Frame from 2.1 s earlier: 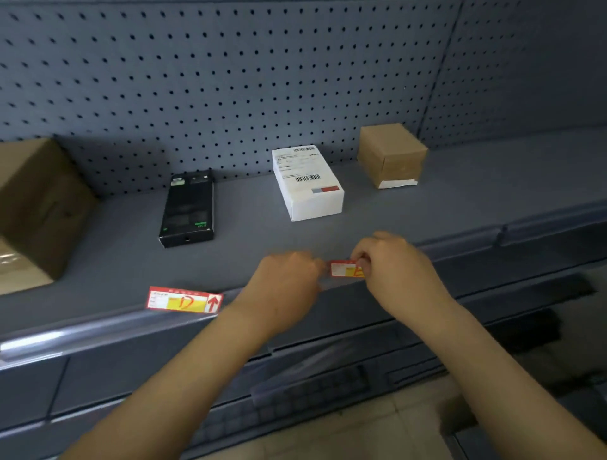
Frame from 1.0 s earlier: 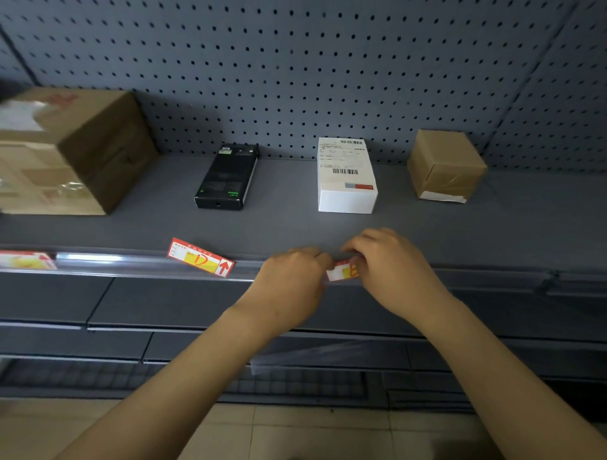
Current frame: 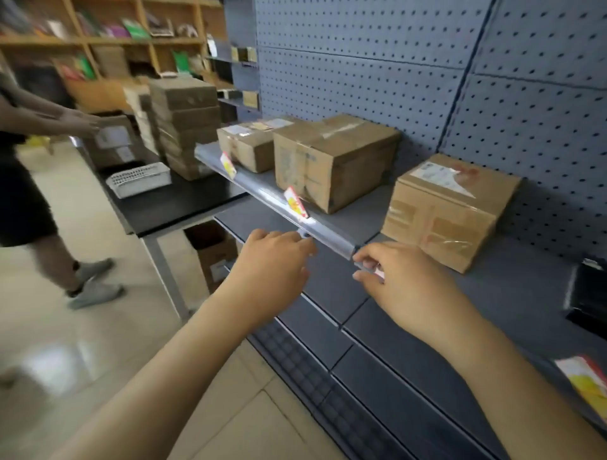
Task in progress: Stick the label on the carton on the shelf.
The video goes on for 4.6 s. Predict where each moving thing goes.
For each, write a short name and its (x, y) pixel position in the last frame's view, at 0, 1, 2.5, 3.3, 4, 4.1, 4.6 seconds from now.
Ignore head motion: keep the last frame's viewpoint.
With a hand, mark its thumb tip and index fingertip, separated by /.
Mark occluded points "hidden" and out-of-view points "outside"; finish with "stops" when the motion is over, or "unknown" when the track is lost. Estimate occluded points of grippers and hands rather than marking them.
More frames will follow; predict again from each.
red and yellow label marked F: hidden (234, 107) (248, 114) (281, 157) (399, 413) outside outside
left hand: (311, 260)/(319, 244) (202, 136)/(208, 132) (241, 108)/(248, 109) (270, 135)/(277, 134) (386, 348)/(419, 356) (446, 406)/(482, 419) outside
right hand: (354, 269)/(352, 256) (228, 135)/(231, 134) (256, 120)/(256, 115) (276, 153)/(276, 149) (393, 428)/(401, 412) outside unknown

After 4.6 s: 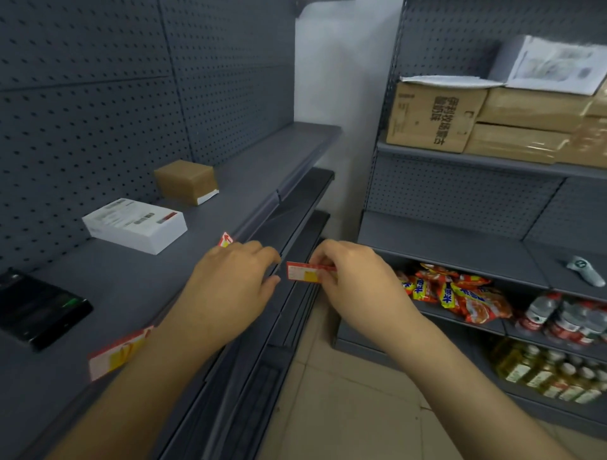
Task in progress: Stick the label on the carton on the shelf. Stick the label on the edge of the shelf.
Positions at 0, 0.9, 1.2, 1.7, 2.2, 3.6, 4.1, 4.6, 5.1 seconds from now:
red and yellow label marked F: (308, 273) (280, 202) (268, 202) (271, 200) (259, 202) (266, 208) (263, 216) stops
left hand: (282, 269)/(283, 251) (270, 223)/(264, 216) (271, 233)/(263, 224) (267, 217)/(259, 210) (267, 212)/(262, 205) (258, 206)/(262, 203) (256, 215)/(253, 210) (267, 238)/(260, 225) (256, 232)/(252, 218)
right hand: (322, 267)/(312, 262) (284, 198)/(283, 196) (270, 197)/(269, 196) (273, 198)/(272, 196) (260, 202)/(257, 198) (271, 204)/(269, 201) (273, 211)/(267, 211) (272, 214)/(269, 214) (262, 187)/(256, 183)

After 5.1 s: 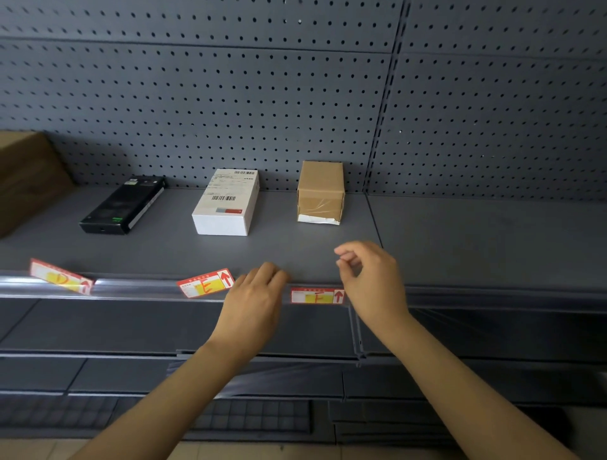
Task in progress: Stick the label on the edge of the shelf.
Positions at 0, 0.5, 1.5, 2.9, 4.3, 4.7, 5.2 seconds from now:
red and yellow label marked E: (206, 283) (211, 283) (214, 295) stops
red and yellow label marked D: (62, 277) (62, 277) (62, 277) (60, 278) (70, 289) (75, 291) (81, 290)
left hand: (274, 304)/(284, 286) (192, 298)/(184, 286) (158, 320)/(172, 308) (38, 265)/(49, 240) (30, 297)/(24, 294) (26, 303)/(24, 297) outside/(19, 276)
right hand: (342, 262)/(335, 251) (232, 278)/(224, 258) (236, 300)/(227, 299) (75, 279)/(80, 274) (64, 283)/(66, 281) (71, 284)/(68, 283) (96, 280)/(83, 271)

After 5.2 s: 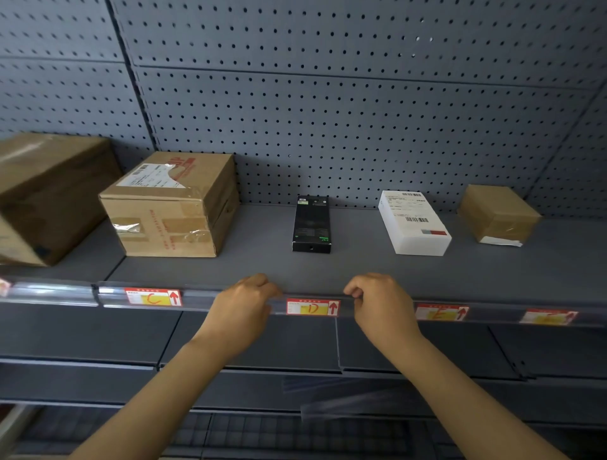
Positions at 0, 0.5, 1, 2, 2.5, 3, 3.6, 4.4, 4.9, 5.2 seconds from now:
red and yellow label marked C: (153, 297) (153, 297) (152, 297) (161, 302) (159, 301) (171, 301) stops
left hand: (268, 303)/(282, 294) (148, 328)/(166, 309) (119, 300)/(124, 288) (119, 310)/(121, 306) (100, 318)/(110, 308) (18, 308)/(29, 298) outside outside outside outside
right hand: (361, 298)/(345, 290) (230, 328)/(208, 314) (164, 295)/(160, 288) (172, 297)/(164, 297) (180, 312)/(162, 303) (77, 309)/(62, 303) outside outside outside (1, 311)/outside

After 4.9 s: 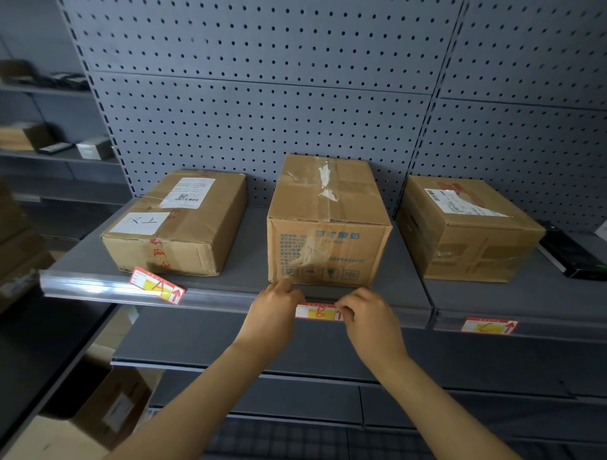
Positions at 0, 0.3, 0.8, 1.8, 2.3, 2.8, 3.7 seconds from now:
red and yellow label marked A: (157, 285) (157, 285) (157, 285) (151, 293) (154, 297) (150, 297) (146, 298)
left hand: (285, 309)/(303, 298) (282, 314)/(305, 296) (205, 330)/(224, 320) (124, 279)/(142, 278) (135, 286)/(150, 286) (136, 284)/(150, 283) (116, 321)/(133, 280)
right hand: (345, 310)/(338, 308) (356, 332)/(341, 319) (287, 338)/(269, 328) (166, 289)/(170, 276) (179, 294)/(172, 287) (175, 290)/(172, 289) (169, 350)/(175, 305)

